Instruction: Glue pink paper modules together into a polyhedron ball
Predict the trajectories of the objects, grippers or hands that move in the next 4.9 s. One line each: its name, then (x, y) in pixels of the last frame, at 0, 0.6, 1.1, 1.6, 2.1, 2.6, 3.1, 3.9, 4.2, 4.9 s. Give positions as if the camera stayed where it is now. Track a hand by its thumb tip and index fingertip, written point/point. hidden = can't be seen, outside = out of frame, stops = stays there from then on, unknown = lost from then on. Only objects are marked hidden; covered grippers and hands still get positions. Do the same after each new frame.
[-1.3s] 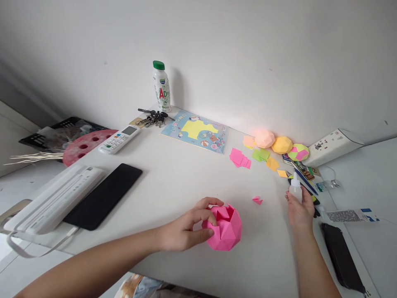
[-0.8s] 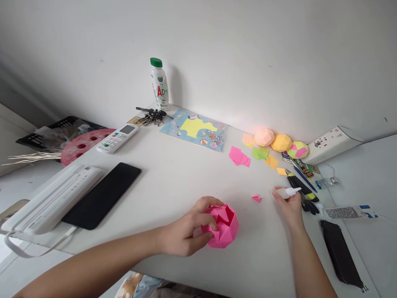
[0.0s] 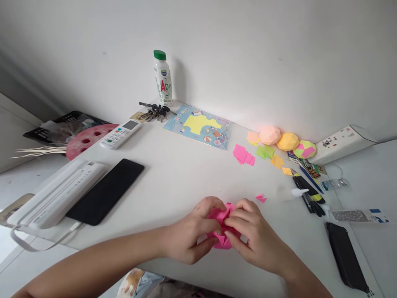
left hand: (212, 238)/(224, 242) (215, 238)/(223, 243) (215, 239)/(223, 241) (215, 238)/(225, 241) (216, 239)/(227, 242) (215, 239)/(228, 239) (216, 236)/(225, 237) (212, 235)/(221, 233) (214, 236)/(218, 235) (215, 235)/(222, 235)
right hand: (229, 228)/(224, 235) (231, 234)/(221, 233) (235, 229)/(219, 231) (236, 229)/(223, 236) (236, 228)/(227, 239) (235, 226)/(226, 237) (238, 228)/(234, 240) (235, 227)/(228, 227) (233, 226)/(228, 229) (232, 226)/(228, 232)

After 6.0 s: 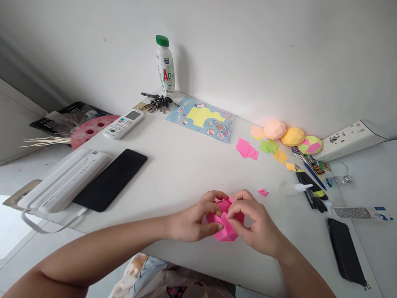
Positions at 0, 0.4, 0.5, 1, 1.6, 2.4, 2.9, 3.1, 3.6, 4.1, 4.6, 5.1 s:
pink paper polyhedron ball: (225, 219) (225, 220) (225, 221) (226, 221) (227, 210) (228, 212) (231, 213) (231, 216) (231, 215) (229, 218) (226, 226) (226, 228)
left hand: (222, 226)/(226, 227) (224, 228)/(222, 228) (224, 229)/(222, 229) (225, 230)/(226, 230) (224, 234)/(224, 186) (223, 235)/(223, 188) (222, 220)/(224, 189) (221, 197)/(233, 205) (219, 201)/(228, 197) (218, 212)/(226, 194) (218, 217)/(227, 200) (219, 221)/(227, 202)
right hand: (233, 218)/(229, 222) (229, 222)/(227, 223) (229, 221)/(228, 223) (227, 223)/(227, 224) (238, 205)/(243, 208) (235, 211)/(234, 207) (235, 211)/(234, 209) (239, 208)/(234, 208) (245, 212)/(232, 209) (252, 214)/(242, 221) (240, 226)/(227, 223) (239, 232)/(223, 219)

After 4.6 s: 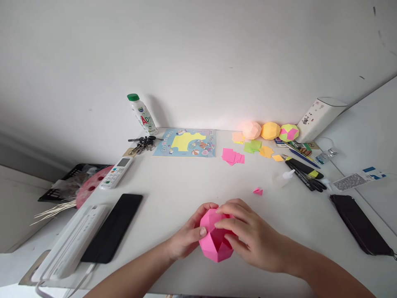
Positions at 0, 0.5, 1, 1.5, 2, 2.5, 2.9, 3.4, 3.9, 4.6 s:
pink paper polyhedron ball: (217, 235) (219, 237) (219, 230) (217, 217) (224, 225) (224, 241) (222, 235) (221, 228) (220, 234) (216, 232)
translucent white glue bottle: (284, 178) (284, 178) (284, 178) (284, 178) (284, 178) (284, 178) (284, 178) (284, 178) (271, 169) (245, 210)
left hand: (207, 229)/(218, 210) (210, 232)/(220, 212) (209, 223)/(216, 209) (211, 220)/(210, 204) (217, 236)/(215, 202) (220, 252)/(218, 233) (219, 244)/(222, 242) (215, 230)/(214, 240) (213, 221)/(211, 231) (211, 216)/(213, 229)
right hand: (229, 231)/(214, 232) (232, 237)/(212, 230) (235, 220)/(224, 224) (224, 222)/(217, 209) (229, 230)/(213, 225) (227, 239)/(214, 242) (223, 234)/(214, 239) (277, 192)/(282, 189) (265, 185)/(271, 171) (235, 213)/(242, 200)

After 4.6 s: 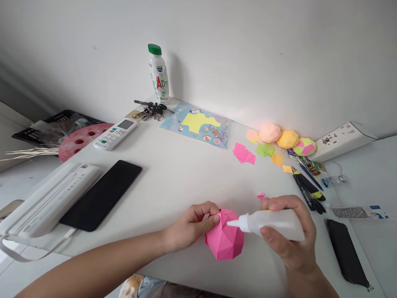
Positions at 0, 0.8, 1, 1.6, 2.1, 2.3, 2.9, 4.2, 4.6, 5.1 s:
translucent white glue bottle: (272, 224) (260, 228) (260, 228) (259, 229) (260, 232) (260, 232) (258, 239) (259, 234) (259, 238) (260, 243)
right hand: (259, 225)/(271, 213) (249, 223)/(260, 216) (248, 223)/(259, 218) (249, 223)/(258, 221) (248, 226)/(258, 225) (248, 227)/(256, 227) (246, 235)/(254, 240) (246, 231)/(255, 235) (247, 233)/(256, 240) (246, 241)/(255, 253)

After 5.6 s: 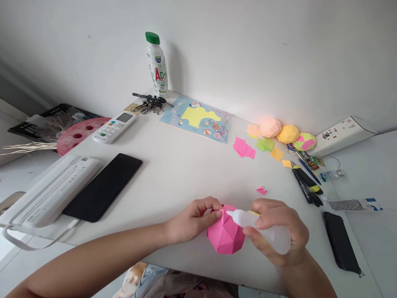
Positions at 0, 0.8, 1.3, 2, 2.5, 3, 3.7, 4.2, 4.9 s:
pink paper polyhedron ball: (225, 230) (226, 227) (228, 228) (229, 238) (228, 240) (229, 245) (228, 247) (228, 245) (230, 236)
translucent white glue bottle: (264, 228) (287, 192) (290, 183) (284, 183) stops
left hand: (225, 212)/(223, 221) (225, 210)/(221, 220) (224, 214)/(219, 224) (222, 239)/(223, 247) (222, 237)/(223, 245) (226, 250)/(229, 257) (225, 256)/(230, 262) (224, 251)/(225, 262) (227, 237)/(225, 247)
right hand: (248, 225)/(257, 231) (295, 186)/(286, 183) (277, 182)/(284, 177) (275, 214)/(271, 209) (231, 252)/(231, 242) (230, 250)/(235, 257) (236, 260)/(242, 265) (236, 258)/(240, 265) (240, 236)/(237, 206)

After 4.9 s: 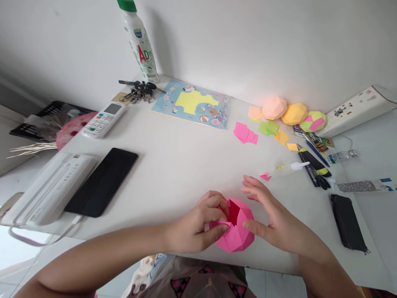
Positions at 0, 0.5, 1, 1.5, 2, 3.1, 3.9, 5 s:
pink paper polyhedron ball: (233, 225) (236, 219) (234, 221) (232, 221) (233, 222) (231, 226) (235, 220) (237, 212)
left hand: (229, 226)/(228, 236) (227, 212)/(226, 224) (230, 215)/(223, 229) (233, 216)/(219, 228) (233, 216)/(219, 229) (235, 220)/(221, 234) (228, 249)/(223, 190) (225, 240)/(232, 190)
right hand: (243, 224)/(239, 195) (244, 218)/(246, 194) (239, 219)/(235, 198) (236, 219)/(233, 198) (235, 217)/(232, 198) (232, 227)/(233, 202) (250, 205)/(239, 194) (228, 228)/(236, 226)

